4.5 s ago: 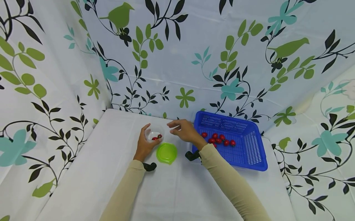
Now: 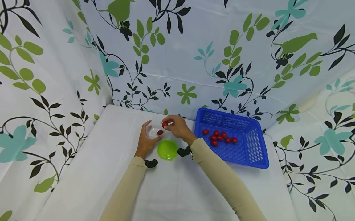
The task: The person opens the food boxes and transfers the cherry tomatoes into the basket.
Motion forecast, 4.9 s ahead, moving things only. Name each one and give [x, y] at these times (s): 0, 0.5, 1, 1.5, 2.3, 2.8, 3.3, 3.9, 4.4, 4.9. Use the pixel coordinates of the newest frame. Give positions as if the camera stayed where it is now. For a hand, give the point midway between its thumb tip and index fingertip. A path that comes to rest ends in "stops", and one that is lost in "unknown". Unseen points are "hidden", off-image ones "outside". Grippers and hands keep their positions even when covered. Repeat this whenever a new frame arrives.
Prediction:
red cherry tomato: [164, 124] [176, 124] [189, 123] [199, 124] [205, 131] [204, 134] [202, 137] stops
right hand: [161, 124] [172, 124] [185, 123] [194, 125] [202, 132] [201, 134] [201, 129] [188, 120] [173, 122] [161, 124]

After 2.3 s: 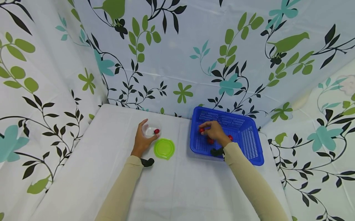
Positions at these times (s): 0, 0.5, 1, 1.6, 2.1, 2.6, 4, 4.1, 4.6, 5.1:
red cherry tomato: [201, 130] [201, 133] [198, 136] stops
red cherry tomato: [156, 131] [156, 131] [156, 131] [156, 131] [156, 131] [156, 131] hidden hidden hidden [148, 132]
right hand: [198, 130] [198, 133] [198, 127] [184, 119] [169, 121] [158, 123] [147, 128] [147, 128] [145, 131] [143, 132]

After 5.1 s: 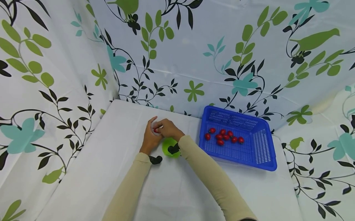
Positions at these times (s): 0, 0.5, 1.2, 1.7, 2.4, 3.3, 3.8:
red cherry tomato: [157, 130] [159, 126] [172, 121] [188, 121] [208, 123] [213, 131] [213, 135]
right hand: [153, 129] [155, 126] [169, 122] [183, 121] [205, 124] [209, 133] [209, 135]

